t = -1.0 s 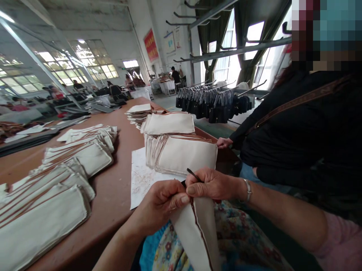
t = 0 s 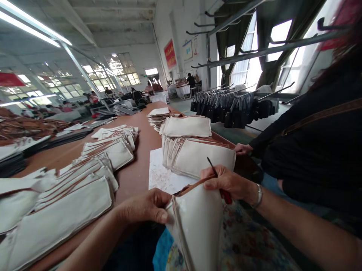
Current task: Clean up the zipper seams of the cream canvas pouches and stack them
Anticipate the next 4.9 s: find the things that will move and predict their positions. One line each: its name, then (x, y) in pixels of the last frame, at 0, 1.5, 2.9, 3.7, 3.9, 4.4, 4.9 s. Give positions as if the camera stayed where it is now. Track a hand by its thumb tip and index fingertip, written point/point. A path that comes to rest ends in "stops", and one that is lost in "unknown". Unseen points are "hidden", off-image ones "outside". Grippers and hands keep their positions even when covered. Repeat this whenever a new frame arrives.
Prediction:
cream canvas pouch: (197, 226) (209, 228) (198, 230) (197, 226) (198, 229) (202, 239) (200, 242)
red-handled pick tool: (219, 183) (217, 190) hidden (229, 226) (230, 234) (238, 201) (239, 240)
left hand: (171, 210)/(173, 215) (208, 199)/(208, 202) (208, 211)/(206, 215) (198, 199)/(201, 200) (198, 200)/(201, 202) (202, 217)/(203, 222) (197, 207)/(198, 209)
right hand: (205, 186)/(207, 188) (212, 195)/(208, 197) (209, 173)/(210, 176) (205, 205)/(209, 231) (206, 208)/(207, 230) (217, 183)/(220, 194) (208, 213)/(213, 234)

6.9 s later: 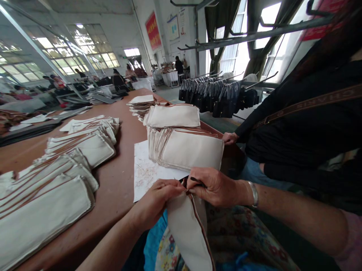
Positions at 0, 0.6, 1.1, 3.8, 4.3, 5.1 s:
cream canvas pouch: (189, 230) (192, 236) (198, 233) (144, 101) stops
red-handled pick tool: (197, 181) (207, 175) (200, 180) (177, 145) (177, 145) (183, 180)
stack of cream pouches: (173, 117) (173, 117) (173, 117) hidden hidden (163, 162)
left hand: (186, 189)/(185, 200) (193, 199)/(189, 207) (192, 199)/(188, 206) unknown
right hand: (192, 191)/(192, 194) (198, 184)/(193, 190) (196, 196)/(201, 197) (176, 148)/(177, 144) (178, 149)/(176, 141) (183, 192)/(174, 178)

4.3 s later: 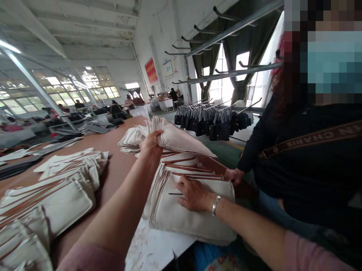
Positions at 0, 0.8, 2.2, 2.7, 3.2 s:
red-handled pick tool: (178, 194) (189, 270) hidden (123, 72) hidden
right hand: (178, 202)/(175, 189) outside/(175, 265) (166, 147)/(166, 146) (142, 97)/(148, 97) unknown

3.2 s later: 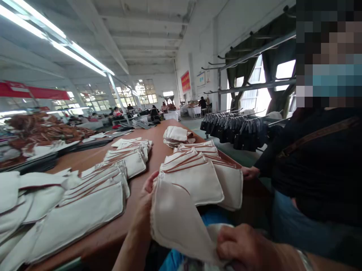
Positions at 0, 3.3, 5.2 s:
cream canvas pouch: (181, 222) (218, 223) hidden
right hand: (230, 252)/(225, 262) (215, 205)/(213, 204) unknown

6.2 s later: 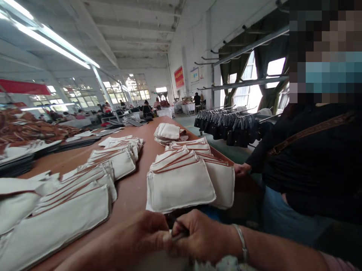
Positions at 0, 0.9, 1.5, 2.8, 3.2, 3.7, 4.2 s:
red-handled pick tool: (181, 234) (195, 199) (209, 213) (205, 204) (206, 202) (207, 199) (209, 204)
cream canvas pouch: (173, 260) (188, 261) (197, 262) (202, 265) (204, 269) (203, 266) (207, 265)
left hand: (172, 236)/(167, 245) (188, 228)/(181, 224) (194, 218)/(192, 223) (198, 219)/(195, 226) (200, 213)/(197, 226) (202, 217)/(197, 229) (194, 202)/(199, 226)
right hand: (171, 264)/(172, 244) (185, 219)/(187, 221) (194, 213)/(196, 217) (201, 214)/(199, 217) (208, 229)/(201, 224) (203, 207)/(208, 219) (203, 220)/(212, 223)

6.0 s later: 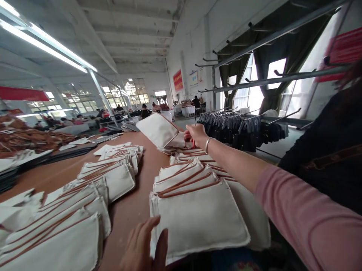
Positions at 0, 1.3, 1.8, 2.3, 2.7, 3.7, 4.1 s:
red-handled pick tool: hidden hidden outside outside (234, 262) (249, 250) outside
cream canvas pouch: (160, 131) (169, 142) stops
right hand: (185, 126)/(185, 129) (204, 186)/(200, 184) outside outside outside outside outside

